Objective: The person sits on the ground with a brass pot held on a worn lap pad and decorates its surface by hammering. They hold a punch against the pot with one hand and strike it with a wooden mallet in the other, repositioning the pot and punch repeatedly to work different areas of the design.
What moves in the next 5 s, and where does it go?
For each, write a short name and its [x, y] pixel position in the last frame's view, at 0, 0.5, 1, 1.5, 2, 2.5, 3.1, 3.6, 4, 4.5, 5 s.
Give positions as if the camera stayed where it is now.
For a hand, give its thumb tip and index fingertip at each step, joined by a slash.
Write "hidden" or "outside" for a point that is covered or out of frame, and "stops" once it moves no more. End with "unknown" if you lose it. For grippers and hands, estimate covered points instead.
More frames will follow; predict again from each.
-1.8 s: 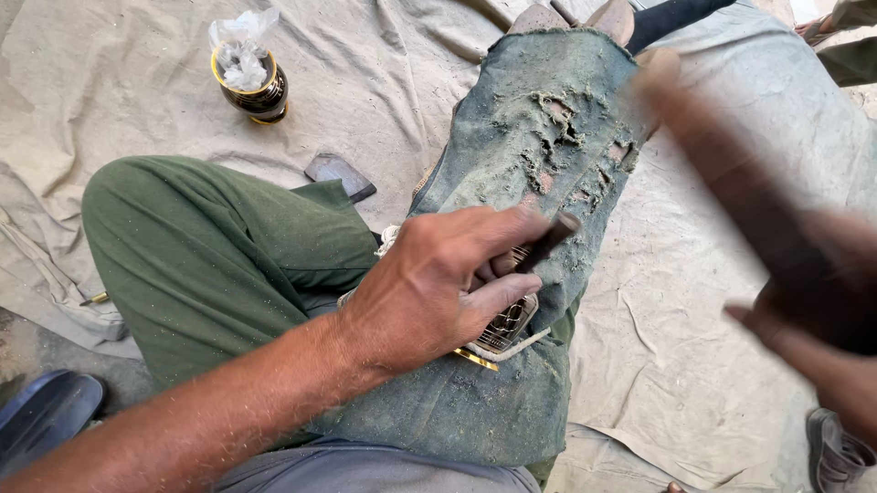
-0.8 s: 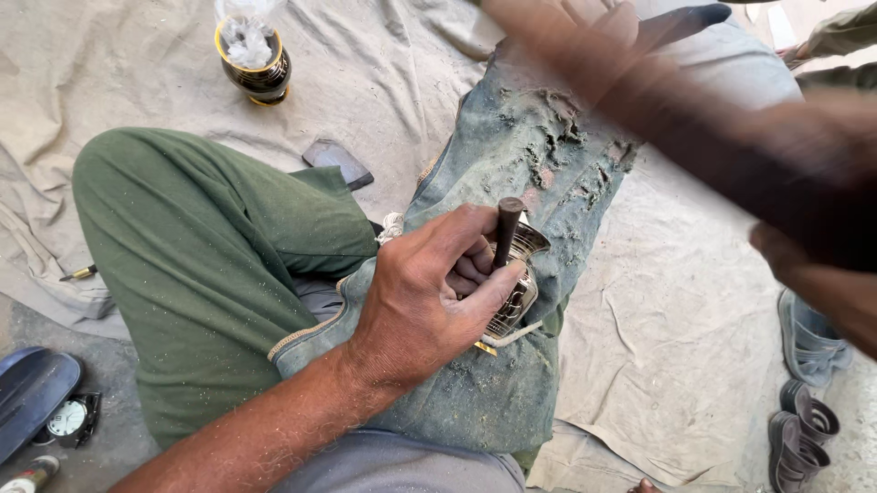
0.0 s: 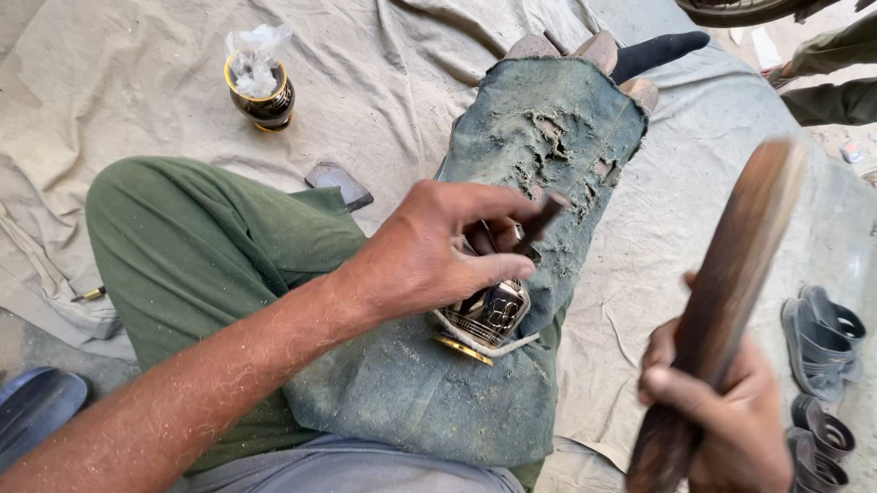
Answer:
wooden mallet stick: [719, 308] [724, 329] [695, 310] [666, 232] [636, 189] [641, 142] [746, 220] [777, 223] [716, 240] [691, 306] [608, 358]
metal punch: [536, 229] [572, 252] [563, 260] [520, 246] [490, 255] [470, 263] [529, 250] [528, 251] [560, 267] [571, 283] [570, 302]
left hand: [523, 273]/[536, 224] [539, 291]/[592, 230] [535, 295]/[577, 246] [510, 295]/[522, 238] [498, 300]/[494, 246] [488, 299]/[470, 256] [539, 288]/[524, 242] [533, 280]/[523, 244] [548, 296]/[566, 255] [540, 310]/[573, 276] [530, 308]/[565, 292]
right hand: [641, 367]/[674, 295] [660, 398]/[695, 357] [700, 375]/[727, 326] [698, 314]/[710, 233] [684, 273]/[694, 227] [675, 230]/[698, 217] [719, 320]/[762, 257] [705, 299]/[732, 243] [667, 331]/[686, 277] [625, 383]/[648, 335] [585, 416]/[610, 378]

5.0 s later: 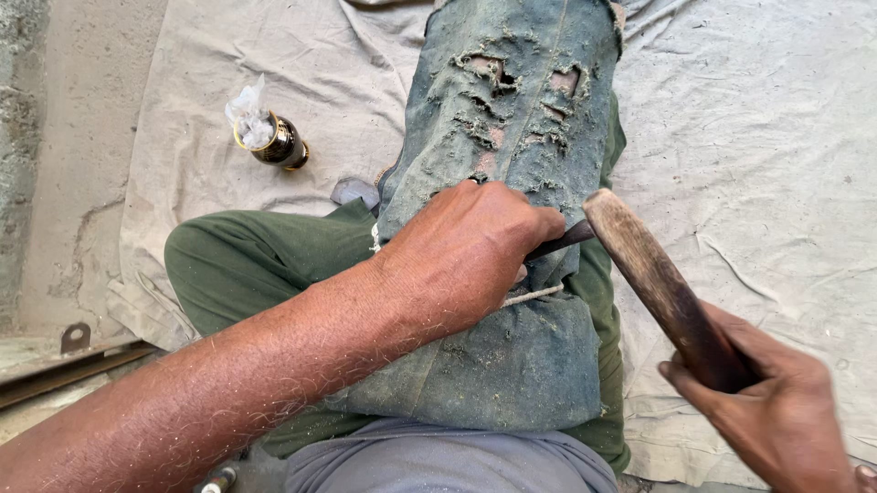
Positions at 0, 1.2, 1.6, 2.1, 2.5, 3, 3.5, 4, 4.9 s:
wooden mallet stick: [669, 294] [632, 369] [587, 353] [564, 454] [564, 454] [564, 454] [693, 352] [805, 233] [714, 315]
metal punch: [559, 241] [565, 289] [412, 215] [422, 223] [422, 216] [381, 197] [493, 203] [527, 223] [562, 256]
engraved black brass pot: [466, 264] [466, 264] [466, 264] [466, 264] [438, 261] [401, 282] stops
white cord: [528, 296] [528, 296] [528, 296] [487, 301] [485, 299] [471, 289] [479, 311] stops
left hand: [514, 260]/[552, 232] [556, 278]/[591, 285] [413, 248]/[416, 200] [428, 252]/[433, 219] [439, 247]/[437, 209] [402, 230]/[397, 198] [485, 252]/[493, 188] [502, 262]/[540, 198] [519, 256]/[555, 246]
right hand: [667, 367]/[697, 318] [599, 414]/[634, 379] [611, 366]/[617, 347] [541, 315]/[564, 242] [537, 319]/[549, 250] [641, 363]/[652, 288] [694, 438]/[735, 358] [685, 342]/[737, 302] [678, 389]/[705, 368]

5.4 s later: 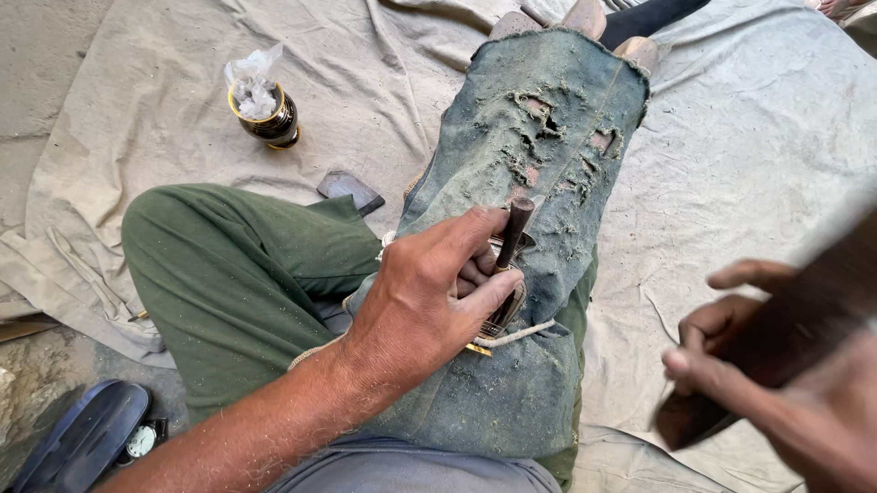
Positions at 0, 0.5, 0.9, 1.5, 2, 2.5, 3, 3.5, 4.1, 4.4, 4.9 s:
wooden mallet stick: [781, 336] [686, 279] [720, 393] [730, 482] [634, 448] [678, 440] [713, 460] [784, 432] [660, 195] [804, 132] [561, 116]
metal punch: [511, 236] [552, 256] [596, 314] [591, 354] [572, 381] [599, 324] [588, 344] [566, 280] [490, 244] [488, 242] [454, 248]
left hand: [517, 284]/[507, 218] [530, 302]/[549, 246] [571, 300]/[580, 308] [592, 352]/[574, 353] [570, 363]/[539, 364] [579, 316]/[598, 322] [572, 326]/[596, 344] [530, 309]/[582, 277] [500, 285]/[489, 222] [499, 284]/[488, 222] [487, 278]/[457, 252]
right hand: [675, 362]/[719, 301] [707, 371]/[728, 336] [626, 440]/[652, 433] [594, 464]/[618, 471] [589, 442]/[605, 449] [585, 457]/[606, 454] [597, 448]/[632, 448] [696, 405]/[761, 364] [715, 273]/[752, 251] [752, 266]/[781, 259] [678, 186]/[661, 85]

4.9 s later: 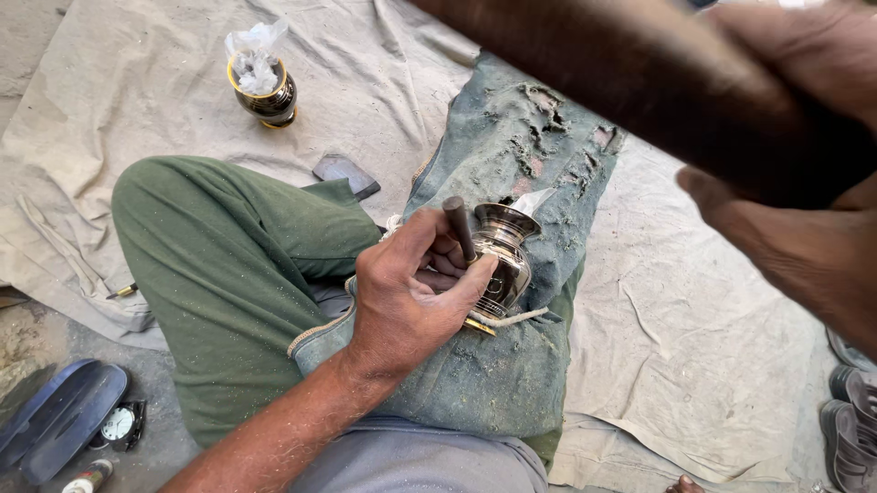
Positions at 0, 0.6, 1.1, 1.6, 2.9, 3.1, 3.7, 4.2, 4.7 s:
wooden mallet stick: [671, 82] [745, 324] [665, 401] [664, 424] [754, 133] [728, 149] [785, 129] [675, 130] [786, 174]
metal punch: [462, 231] [583, 250] [595, 293] [594, 327] [528, 223] [511, 201] [494, 222] [526, 221] [543, 225]
left hand: [493, 262]/[464, 236] [549, 283]/[592, 242] [585, 281]/[602, 292] [593, 318]/[564, 316] [524, 263]/[530, 198] [516, 249]/[515, 193] [519, 249]/[495, 222] [530, 263]/[520, 212] [539, 266]/[545, 210]
right hand: [683, 179]/[678, 82] [654, 389]/[699, 341] [565, 414]/[591, 409] [567, 417]/[584, 422] [689, 251]/[715, 185] [711, 250]/[733, 191] [730, 219]/[730, 206] [709, 221]/[706, 178] [729, 281]/[719, 242]

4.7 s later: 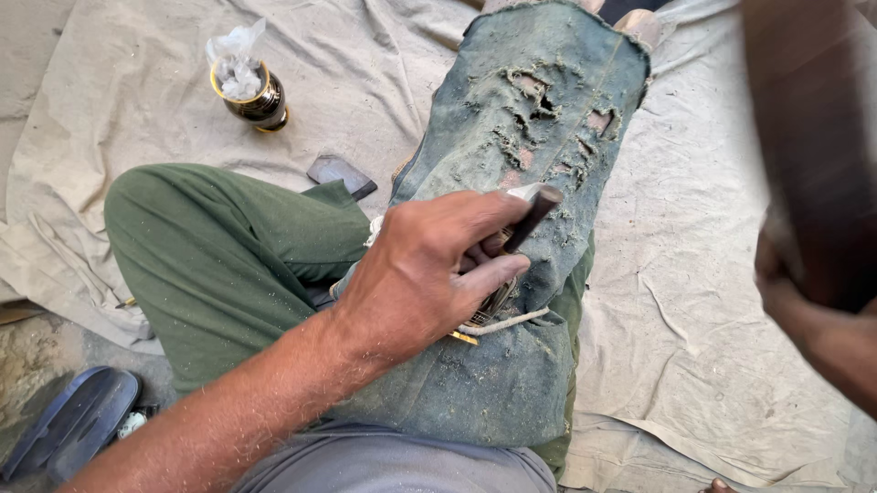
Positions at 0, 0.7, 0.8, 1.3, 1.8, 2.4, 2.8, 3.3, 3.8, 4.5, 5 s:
wooden mallet stick: [815, 151] [746, 401] [737, 415] [741, 453] [807, 335] [876, 154] [832, 196] [747, 248] [649, 367] [628, 381] [617, 389]
metal punch: [528, 223] [587, 294] [586, 308] [580, 328] [492, 227] [481, 242] [549, 241] [549, 252] [580, 305] [561, 310] [552, 306]
left hand: [525, 268]/[529, 207] [540, 292]/[580, 283] [557, 303]/[591, 307] [542, 315]/[545, 322] [505, 274]/[486, 221] [505, 268]/[482, 227] [535, 279]/[552, 232] [526, 294]/[545, 250] [540, 307]/[573, 298] [508, 323]/[557, 312] [534, 305]/[583, 317]
right hand: [751, 276]/[739, 232] [636, 386]/[665, 382] [622, 393]/[651, 388] [608, 399]/[638, 399] [690, 372]/[719, 355] [771, 298]/[786, 242] [757, 315]/[782, 273] [723, 339]/[753, 284] [595, 410]/[620, 392] unknown

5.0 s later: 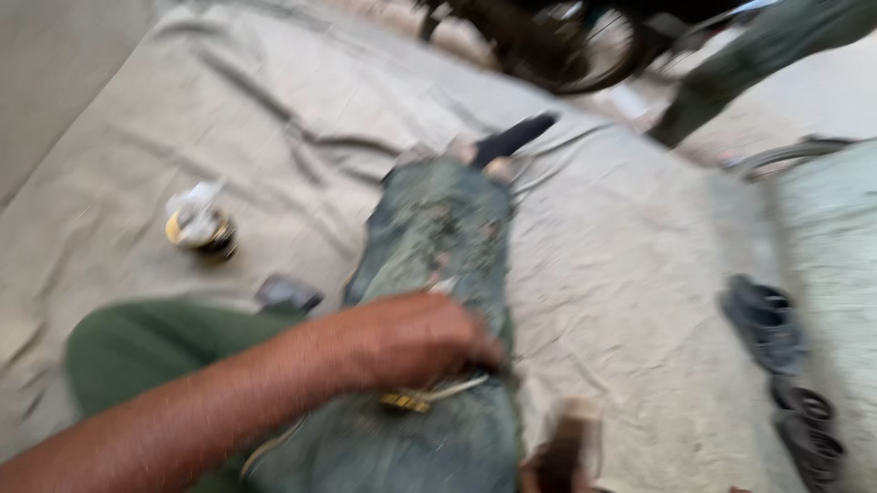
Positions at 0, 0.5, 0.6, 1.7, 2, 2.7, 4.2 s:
wooden mallet stick: [565, 449] [648, 311] [599, 256] [758, 332] [691, 355] [678, 414] [634, 154]
metal punch: [482, 366] [396, 299] [388, 302] [444, 288] [494, 320] [500, 350] [422, 298]
left hand: [469, 368]/[507, 370] [423, 324]/[396, 311] [419, 325]/[394, 311] [449, 325]/[447, 273] [472, 353]/[504, 312] [471, 366]/[503, 350] [434, 333]/[422, 286]
right hand: [513, 445]/[531, 432] [587, 381]/[609, 327] [603, 336]/[611, 276] [696, 321]/[715, 320] [637, 446]/[665, 386] [622, 458]/[636, 436] [652, 253]/[666, 257]

